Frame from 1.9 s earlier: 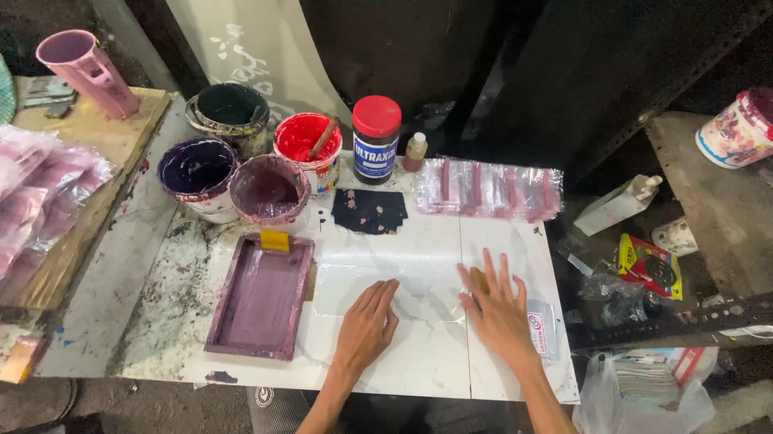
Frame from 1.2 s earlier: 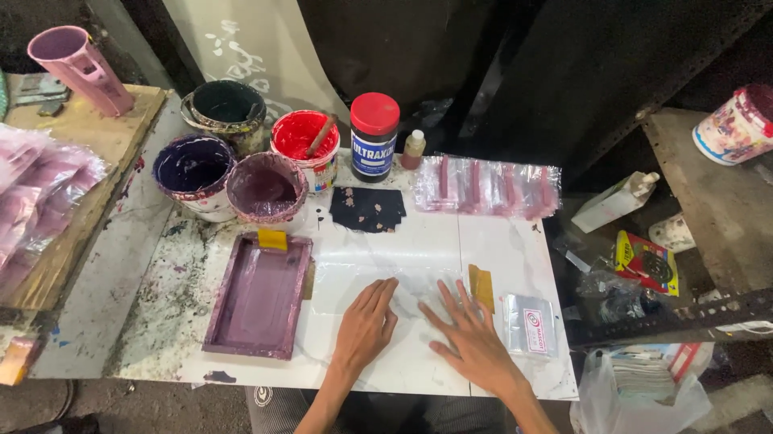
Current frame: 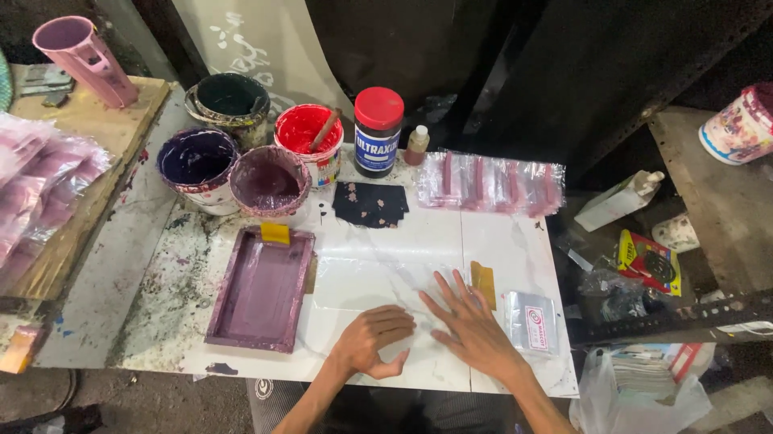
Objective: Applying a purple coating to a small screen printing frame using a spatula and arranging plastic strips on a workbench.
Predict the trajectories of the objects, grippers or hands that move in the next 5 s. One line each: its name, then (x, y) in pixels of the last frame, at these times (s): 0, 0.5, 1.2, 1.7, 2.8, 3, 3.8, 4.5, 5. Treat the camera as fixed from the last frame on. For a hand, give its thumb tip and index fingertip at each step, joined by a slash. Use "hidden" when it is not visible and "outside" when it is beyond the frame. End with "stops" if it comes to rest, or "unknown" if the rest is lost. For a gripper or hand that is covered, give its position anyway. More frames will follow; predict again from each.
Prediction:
purple screen printing frame: (262, 288) (262, 288) (262, 288) (262, 288) (266, 287) (268, 286) (320, 287) (331, 283) (330, 284)
small yellow squeegee spatula: (275, 233) (275, 233) (275, 233) (275, 233) (275, 233) (275, 233) (327, 231) (336, 229) (336, 229)
left hand: (407, 350)/(416, 334) (418, 346)/(419, 334) (412, 320)/(418, 295) (411, 320)/(420, 294) (230, 263)/(216, 256) (233, 266)/(232, 272) (294, 272)/(292, 284) (300, 269)/(300, 274) (292, 269)/(300, 278)
right hand: (429, 333)/(419, 293) (435, 340)/(425, 300) (431, 352)/(410, 321) (432, 347)/(420, 327) (322, 297)/(318, 286) (304, 304)/(309, 287) (353, 302)/(354, 283) (362, 296)/(364, 276) (363, 293)/(366, 272)

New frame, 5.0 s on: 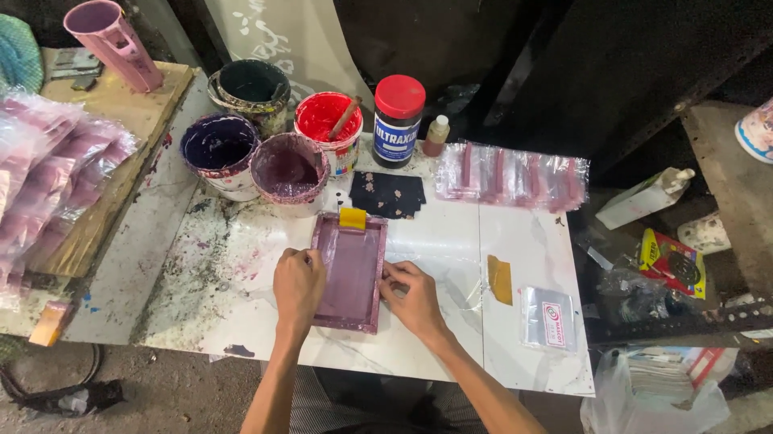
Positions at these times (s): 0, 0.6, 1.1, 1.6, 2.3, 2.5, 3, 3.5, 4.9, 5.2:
small yellow squeegee spatula: (353, 218) (353, 218) (353, 218) (353, 218) (353, 218) (352, 218) (349, 227) (338, 304) (335, 303) (350, 243)
left hand: (310, 256)/(317, 266) (307, 257)/(310, 259) (308, 258)/(311, 261) (308, 259)/(311, 262) (333, 344)/(317, 247) (322, 341)/(317, 249) (304, 327)/(318, 245) (310, 330)/(315, 236) (306, 334)/(313, 240) (291, 299)/(321, 247)
right hand: (378, 283)/(382, 262) (403, 265)/(396, 252) (383, 282)/(383, 259) (383, 283)/(382, 259) (371, 226)/(367, 207) (359, 217)/(355, 205) (351, 231)/(348, 227) (352, 315)/(340, 304) (340, 313)/(347, 319) (350, 243)/(352, 245)

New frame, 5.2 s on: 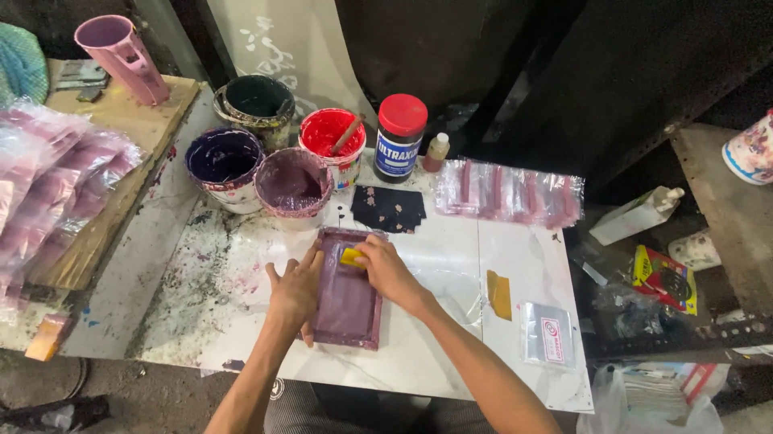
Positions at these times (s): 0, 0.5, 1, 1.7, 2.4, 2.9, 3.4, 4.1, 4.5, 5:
small yellow squeegee spatula: (353, 257) (351, 250) (340, 306) (351, 291) (353, 237) stops
left hand: (296, 313)/(326, 260) (300, 326)/(325, 260) (313, 343)/(319, 266) (297, 327)/(323, 261) (302, 333)/(324, 263) (303, 333)/(324, 260) (317, 268)/(305, 254) (319, 271)/(313, 263) stops
right hand: (353, 257)/(354, 259) (355, 253)/(355, 254) (362, 322)/(340, 305) (353, 293)/(355, 296) (354, 235)/(351, 232) (353, 234)/(351, 222) (397, 275)/(391, 260) (397, 291)/(394, 274) (392, 294)/(392, 277) (391, 295)/(390, 279)

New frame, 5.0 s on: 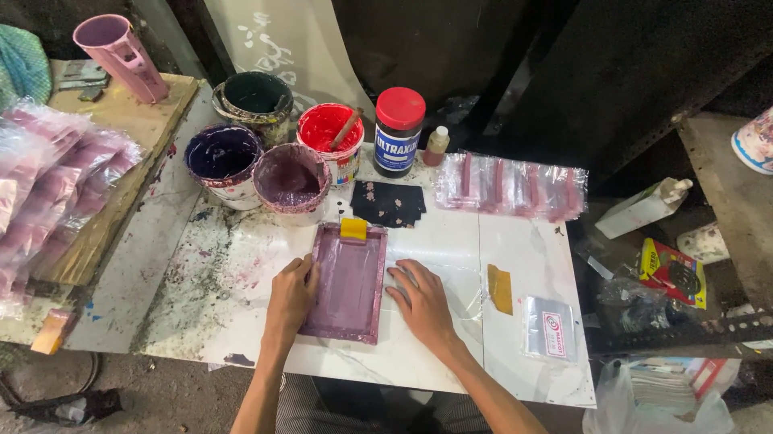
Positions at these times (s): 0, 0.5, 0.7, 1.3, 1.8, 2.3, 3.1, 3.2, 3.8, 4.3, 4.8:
purple screen printing frame: (345, 282) (346, 282) (346, 281) (345, 281) (344, 281) (343, 280) (401, 263) (408, 261) (404, 280) (384, 280) (391, 284)
small yellow squeegee spatula: (354, 228) (354, 228) (354, 228) (354, 228) (354, 228) (354, 228) (412, 209) (425, 207) (415, 227) (392, 229) (397, 232)
left hand: (318, 264)/(315, 257) (317, 262)/(314, 256) (316, 262)/(314, 256) (316, 263)/(314, 258) (317, 263)/(316, 258) (314, 264)/(312, 259) (373, 244)/(368, 237) (384, 240)/(381, 232) (329, 279)/(330, 272) (335, 275)/(336, 267) (332, 276)/(335, 266)
right hand: (389, 289)/(388, 272) (390, 289)/(389, 272) (390, 289)/(389, 272) (389, 288)/(389, 272) (389, 289)/(389, 271) (389, 288)/(388, 272) (430, 272)/(439, 263) (439, 273)/(445, 264) (434, 289)/(440, 279) (413, 286)/(419, 279) (418, 290)/(424, 281)

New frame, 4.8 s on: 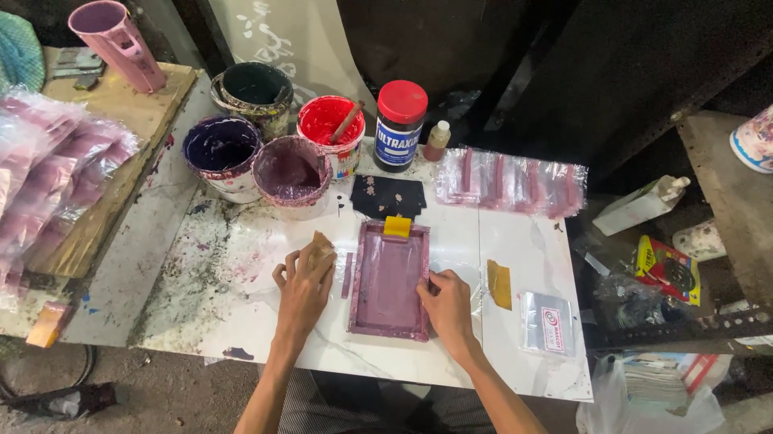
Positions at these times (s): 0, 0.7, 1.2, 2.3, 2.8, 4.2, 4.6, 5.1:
small yellow squeegee spatula: (397, 227) (392, 226) (392, 226) (392, 226) (392, 226) (392, 226) (390, 224) (385, 281)
left hand: (332, 270)/(335, 260) (331, 272)/(334, 260) (331, 272)/(334, 260) (330, 272)/(335, 258) (329, 271)/(332, 256) (360, 295)/(357, 266) (369, 341)/(356, 265) (364, 342)/(357, 261)
right hand: (418, 284)/(425, 276) (414, 283)/(422, 274) (430, 273)/(430, 273) (414, 286)/(423, 273) (417, 282)/(424, 268) (423, 257)/(426, 247) (397, 225)/(390, 215) (394, 303)/(387, 283)

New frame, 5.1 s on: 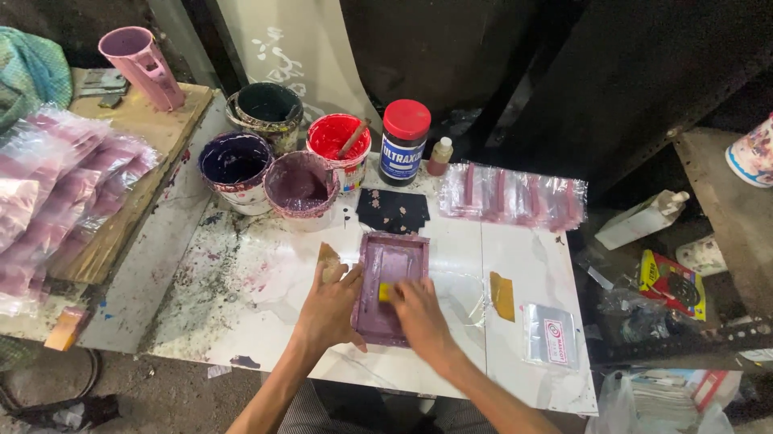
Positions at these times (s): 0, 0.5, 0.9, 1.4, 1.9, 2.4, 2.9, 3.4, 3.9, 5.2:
small yellow squeegee spatula: (389, 292) (394, 251) (391, 258) (388, 315) (383, 244) (375, 286) (387, 304) (393, 253) (390, 301) (385, 302)
right hand: (398, 313)/(391, 294) (400, 256)/(395, 255) (393, 267)/(392, 263) (409, 331)/(392, 317) (389, 247)/(383, 244) (381, 293)/(377, 290) (398, 305)/(393, 313) (398, 254)/(393, 256) (402, 323)/(388, 304) (401, 311)/(387, 301)

